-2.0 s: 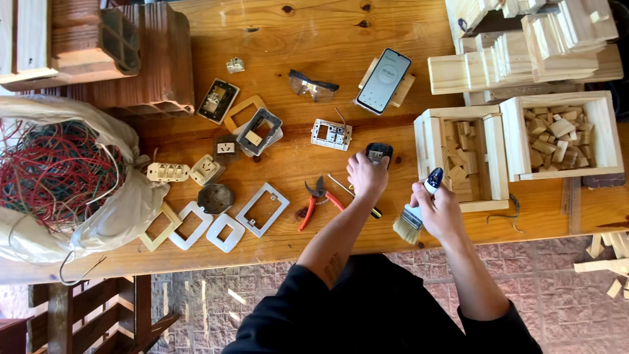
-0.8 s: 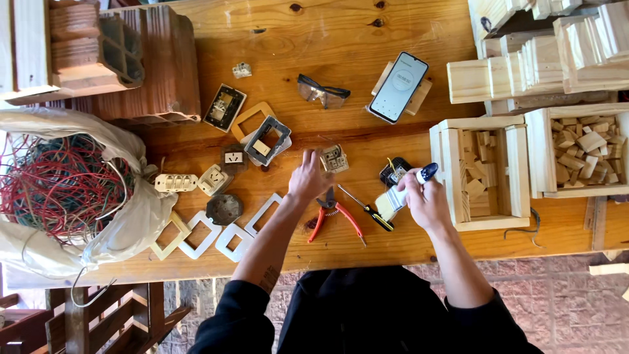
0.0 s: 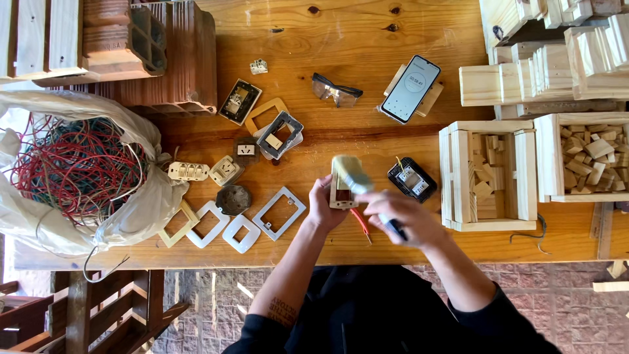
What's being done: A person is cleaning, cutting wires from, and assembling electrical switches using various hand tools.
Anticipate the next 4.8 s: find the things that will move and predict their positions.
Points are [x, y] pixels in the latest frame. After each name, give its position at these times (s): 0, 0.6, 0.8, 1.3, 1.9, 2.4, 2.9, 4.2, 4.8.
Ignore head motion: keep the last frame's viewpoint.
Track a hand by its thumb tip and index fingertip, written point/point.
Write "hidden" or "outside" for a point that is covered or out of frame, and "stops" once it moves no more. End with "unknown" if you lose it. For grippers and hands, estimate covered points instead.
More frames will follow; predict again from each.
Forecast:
white switch module with wires: [342, 192] [345, 192] [342, 199] [331, 192] [327, 197] [335, 197] [338, 199] [335, 205] [323, 208]
paintbrush: [366, 193] [358, 215] [380, 192] [375, 210] [352, 229] [348, 234] [356, 222] [373, 204] [369, 181]
left hand: [332, 179]/[348, 176] [329, 182]/[354, 178] [327, 187]/[356, 185] [315, 187]/[338, 180] [314, 193]/[337, 184] [322, 190]/[346, 188] [321, 200]/[340, 199] [318, 195]/[345, 189] [339, 221]/[307, 187]
right hand: [369, 216]/[368, 217] [364, 229]/[364, 232] [384, 207]/[384, 205] [384, 212]/[383, 214] [362, 227]/[359, 229] [365, 223]/[361, 226] [374, 209]/[368, 212] [381, 217]/[381, 216] [391, 210]/[369, 208]

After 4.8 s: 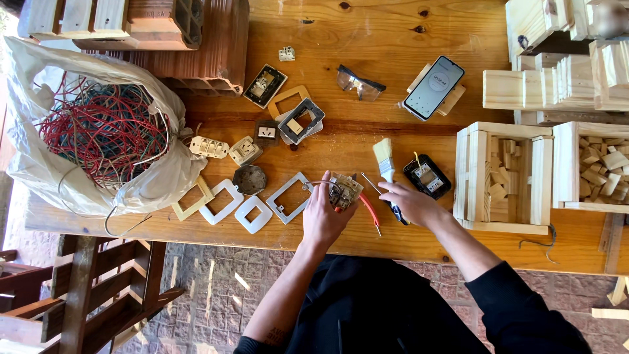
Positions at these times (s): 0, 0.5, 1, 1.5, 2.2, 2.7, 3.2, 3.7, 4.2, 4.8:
white switch module with wires: [342, 191] [352, 200] [354, 211] [353, 236] [335, 223] [336, 232] [335, 236] [341, 235] [345, 230] [354, 234]
paintbrush: [387, 172] [390, 165] [390, 165] [390, 165] [390, 165] [393, 166] [399, 160] stops
black and yellow screwdriver: [383, 197] [383, 197] [383, 197] [383, 197] [383, 197] [383, 197] [408, 186] [409, 195] [440, 175] [408, 191]
left hand: [356, 206]/[328, 170] [369, 216]/[336, 175] [365, 226]/[354, 191] [351, 240]/[357, 203] [331, 214]/[337, 196] [326, 223]/[342, 204] [326, 219]/[344, 208] [332, 217]/[351, 205] [338, 215]/[349, 204] [352, 221]/[358, 207]
right hand: [405, 203]/[383, 200] [356, 208]/[355, 190] [369, 204]/[366, 199] [363, 214]/[357, 208] [378, 203]/[378, 206] [394, 204]/[406, 196] [399, 218]/[410, 211] [414, 211]/[421, 198] [466, 206]/[472, 202] [442, 247]/[454, 234]

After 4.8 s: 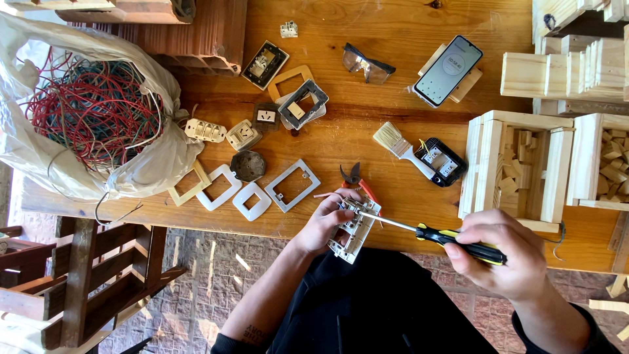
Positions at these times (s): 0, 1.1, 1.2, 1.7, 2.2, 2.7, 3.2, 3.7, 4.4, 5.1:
white switch module with wires: [355, 229] [354, 234] [352, 233] [360, 232] [369, 236] [364, 225] [353, 199] [359, 201] [368, 203] [375, 212]
black and yellow screwdriver: [424, 232] [434, 249] [434, 249] [440, 250] [458, 254] [476, 249] hidden [392, 235] [420, 238] [455, 256]
left hand: [353, 216]/[360, 201] [355, 217]/[357, 209] [354, 216]/[356, 208] [362, 216]/[365, 208] [371, 220]/[375, 212] [367, 208]/[367, 201] [363, 203]/[354, 187] [375, 207]/[361, 193] [381, 210]/[371, 195] [385, 217]/[379, 190]
right hand: [448, 251]/[461, 237] [471, 268]/[442, 255] [491, 259]/[443, 257] [467, 270]/[466, 263] [491, 308]/[488, 268] [467, 269]/[481, 244] [471, 228]/[472, 222] [374, 205]/[379, 221] [379, 213]/[386, 213] [391, 223]/[391, 224]

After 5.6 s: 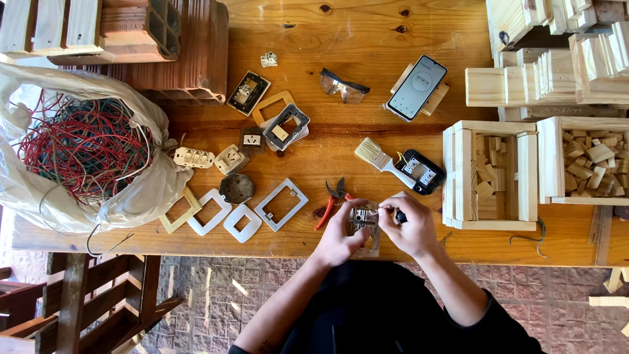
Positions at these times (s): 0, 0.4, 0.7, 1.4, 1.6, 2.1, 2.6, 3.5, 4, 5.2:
white switch module with wires: [365, 227] [365, 222] [366, 218] [366, 238] [363, 243] [375, 251] [371, 248] [363, 250] [351, 238] [345, 222]
black and yellow screwdriver: [399, 216] [394, 215] [402, 201] [395, 207] [428, 218] [428, 250] [411, 267] [423, 269] [412, 240] [393, 226]
left hand: [368, 231]/[368, 202] [377, 231]/[367, 199] [376, 237]/[355, 194] [366, 234]/[367, 208] [356, 230]/[370, 215] [366, 241]/[376, 222] [361, 241]/[369, 219] [357, 245]/[363, 218] [348, 233]/[351, 213] [346, 212]/[346, 198]
right hand: [382, 207]/[381, 209] [379, 206]/[378, 206] [387, 189]/[382, 195] [362, 198]/[367, 201] [422, 189]/[426, 218] [508, 267]/[486, 284] [455, 323]/[429, 294] [456, 310]/[448, 287] [441, 267]/[432, 237] [402, 234]/[402, 223]

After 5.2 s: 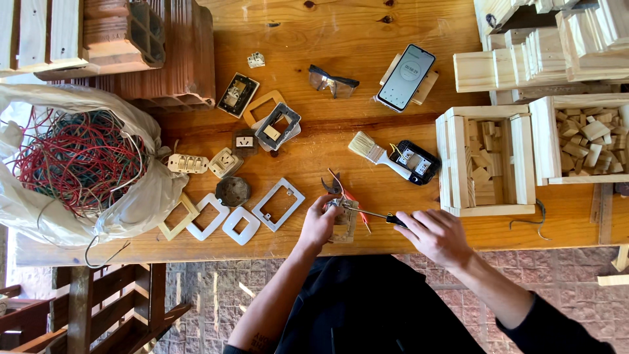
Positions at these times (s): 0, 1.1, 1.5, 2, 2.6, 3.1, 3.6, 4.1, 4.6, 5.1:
white switch module with wires: [342, 218] [342, 209] [339, 202] [340, 199] [332, 200] [324, 202] [329, 215] [335, 223] [322, 213] [331, 215]
black and yellow screwdriver: [391, 219] [374, 180] [374, 180] [374, 180] [374, 180] [374, 180] [374, 180] [381, 181] [387, 216] [366, 231]
left hand: [342, 208]/[342, 195] [351, 215]/[342, 194] [350, 210]/[336, 188] [355, 212]/[340, 186] [324, 195]/[333, 183] [320, 197]/[324, 183] [323, 204]/[329, 194] [316, 214]/[320, 201] [307, 202]/[311, 191] [315, 206]/[321, 195]
right hand: [400, 228]/[400, 216] [346, 196]/[354, 205] [351, 188]/[352, 191] [351, 179]/[350, 181] [354, 186]/[356, 191] [333, 203]/[333, 201] [336, 230]/[335, 230] [386, 197]/[395, 179] [390, 223]/[394, 214] [376, 239]/[380, 232]

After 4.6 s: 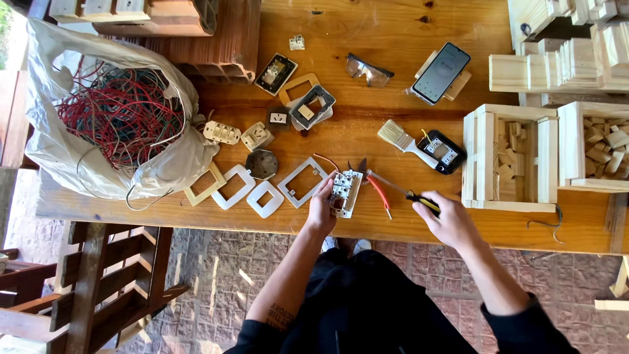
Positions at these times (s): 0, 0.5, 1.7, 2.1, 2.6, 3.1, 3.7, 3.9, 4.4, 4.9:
white switch module with wires: [345, 193] [356, 194] [336, 236] [342, 220] [355, 208] [359, 201] [353, 188] [363, 185] [379, 183] [375, 180]
black and yellow screwdriver: [413, 197] [396, 204] [367, 217] [378, 212] [394, 200] [400, 202] [415, 177] stops
left hand: [333, 180]/[336, 171] [341, 184]/[347, 173] [317, 237]/[319, 226] [323, 218]/[323, 206] [335, 199]/[340, 191] [341, 192]/[345, 185] [339, 181]/[335, 171] [349, 181]/[345, 172] [383, 203]/[367, 199] [374, 201]/[370, 207]
right hand: [415, 204]/[418, 197] [404, 213]/[407, 209] [380, 219]/[372, 208] [387, 216]/[384, 207] [403, 207]/[400, 194] [404, 211]/[408, 203] [409, 181]/[421, 182] [387, 183]/[388, 177] [375, 185]/[376, 182] [373, 188]/[375, 181]

